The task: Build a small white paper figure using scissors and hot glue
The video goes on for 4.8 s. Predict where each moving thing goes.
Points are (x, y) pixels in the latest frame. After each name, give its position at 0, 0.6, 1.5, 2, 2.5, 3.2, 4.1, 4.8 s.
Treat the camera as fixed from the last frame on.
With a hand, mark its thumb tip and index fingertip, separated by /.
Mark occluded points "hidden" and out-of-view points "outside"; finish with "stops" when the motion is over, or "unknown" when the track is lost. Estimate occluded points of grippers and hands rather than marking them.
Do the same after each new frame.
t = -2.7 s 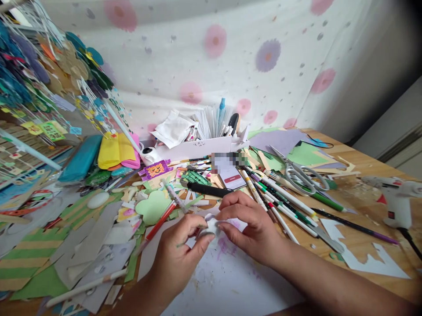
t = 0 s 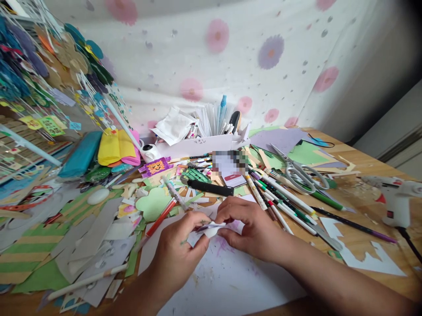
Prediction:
small folded white paper piece: (210, 230) (210, 233) (219, 240) (217, 242) (216, 238) (211, 237) (207, 231) (203, 226)
left hand: (203, 232)/(211, 225) (209, 235)/(216, 228) (207, 234)/(224, 236) (207, 239)/(229, 236) (212, 236)/(221, 241) (208, 236)/(218, 232) (205, 233)/(213, 228) (210, 228)/(211, 216)
right hand: (221, 231)/(217, 231) (219, 233)/(220, 235) (221, 235)/(228, 234) (221, 238)/(225, 236) (224, 224)/(226, 225) (217, 231)/(218, 240) (225, 232)/(218, 235) (218, 238)/(209, 234)

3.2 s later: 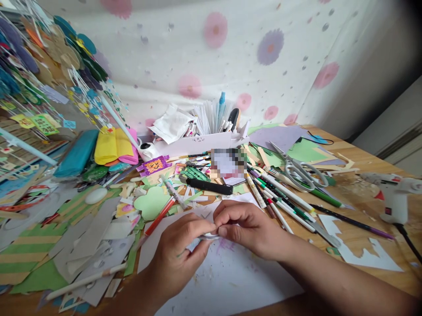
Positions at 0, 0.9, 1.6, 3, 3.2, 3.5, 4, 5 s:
small folded white paper piece: (210, 236) (206, 230) (202, 225) (196, 222) (195, 220) (193, 224) (194, 225) (191, 229)
large silver scissors: (297, 169) (297, 169) (297, 169) (302, 163) (285, 195) (244, 217) stops
left hand: (207, 235)/(217, 231) (204, 232)/(212, 227) (208, 227)/(210, 215) (197, 218)/(197, 210) (197, 217)/(197, 211) (193, 214)/(196, 208) (194, 216)/(198, 205) (196, 219)/(197, 222)
right hand: (216, 230)/(217, 239) (223, 231)/(216, 235) (217, 237)/(208, 233) (301, 173)/(306, 159) (282, 204)/(281, 173) (259, 229)/(242, 198) (259, 229)/(241, 199) (259, 225)/(240, 202)

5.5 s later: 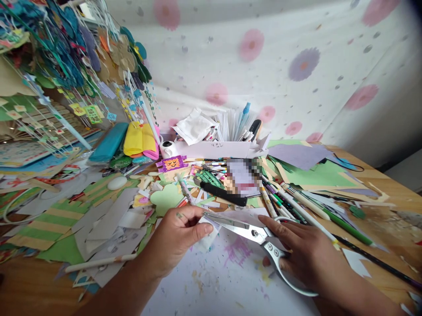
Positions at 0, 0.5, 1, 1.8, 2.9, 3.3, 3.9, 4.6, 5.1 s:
small folded white paper piece: (207, 232) (211, 231) (214, 229) (214, 224) (212, 231) stops
large silver scissors: (261, 236) (296, 203) (302, 200) stops
white hot glue gun with red trigger: outside outside outside outside (285, 262) (285, 262) (289, 265) (336, 257) outside
left hand: (212, 224)/(212, 226) (215, 232)/(215, 223) (218, 229)/(207, 207) (214, 224)/(212, 215) (217, 234)/(219, 230) (217, 232)/(218, 232) (216, 230)/(217, 225) (212, 225)/(213, 216) (216, 223)/(215, 218)
right hand: (279, 246)/(258, 216) (295, 201)/(301, 186) (315, 203)/(315, 192) (401, 243)/(385, 235) (266, 275)/(260, 274) (266, 274)/(261, 275) (269, 278)/(257, 270) (315, 265)/(307, 251) (413, 227)/outside

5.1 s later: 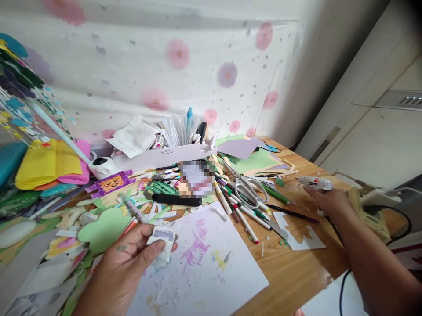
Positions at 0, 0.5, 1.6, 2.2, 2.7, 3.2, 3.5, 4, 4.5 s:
small folded white paper piece: (162, 244) (167, 254) (176, 263) (173, 262) (170, 261) (173, 276) (172, 274) (170, 261) (165, 249)
white hot glue gun with red trigger: (317, 184) (310, 193) stops
left hand: (165, 237)/(166, 232) (170, 245)/(171, 244) (183, 256)/(169, 252) (179, 254)/(164, 252) (178, 253)/(162, 251) (182, 266)/(169, 257) (182, 265)/(167, 253) (178, 255)/(164, 248) (171, 244)/(155, 242)
right hand: (305, 184)/(319, 197) (250, 202)/(251, 200) (182, 250)/(184, 253) (180, 241)/(187, 250) (178, 244)/(186, 255) (169, 258)/(184, 255) (177, 236)/(183, 254) (176, 237)/(186, 252) (183, 258)/(182, 248)

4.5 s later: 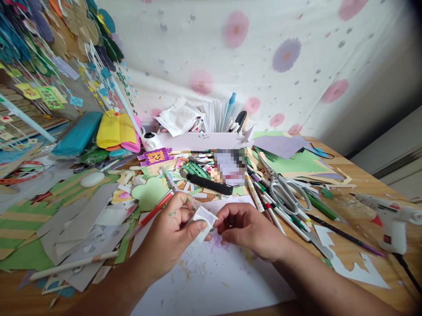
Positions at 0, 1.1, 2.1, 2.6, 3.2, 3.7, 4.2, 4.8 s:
small folded white paper piece: (203, 224) (197, 218) (198, 215) (198, 215) (210, 221) (211, 229) (208, 235) (211, 238)
left hand: (209, 221)/(195, 215) (200, 204)/(199, 205) (202, 206)/(204, 202) (202, 205)/(206, 196) (213, 220)/(213, 221) (214, 218)/(212, 226) (207, 212)/(207, 225) (209, 214)/(207, 225)
right hand: (219, 238)/(218, 228) (257, 175)/(260, 187) (233, 198)/(236, 212) (233, 198)/(236, 213) (218, 229)/(214, 210) (217, 216)/(220, 221) (215, 217)/(221, 224) (212, 220)/(220, 227)

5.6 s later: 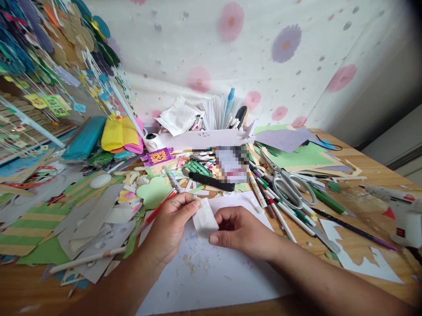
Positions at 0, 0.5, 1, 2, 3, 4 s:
small folded white paper piece: (205, 220) (212, 211) (209, 214) (208, 210) (211, 219) (214, 223)
left hand: (202, 201)/(196, 212) (201, 203)/(198, 213) (209, 211)/(205, 213) (208, 210)/(206, 208) (211, 216)/(206, 223) (214, 215)/(209, 222)
right hand: (206, 237)/(219, 237) (220, 208)/(228, 215) (218, 215)/(224, 218) (222, 207)/(225, 215) (219, 213)/(224, 218) (213, 209)/(223, 220)

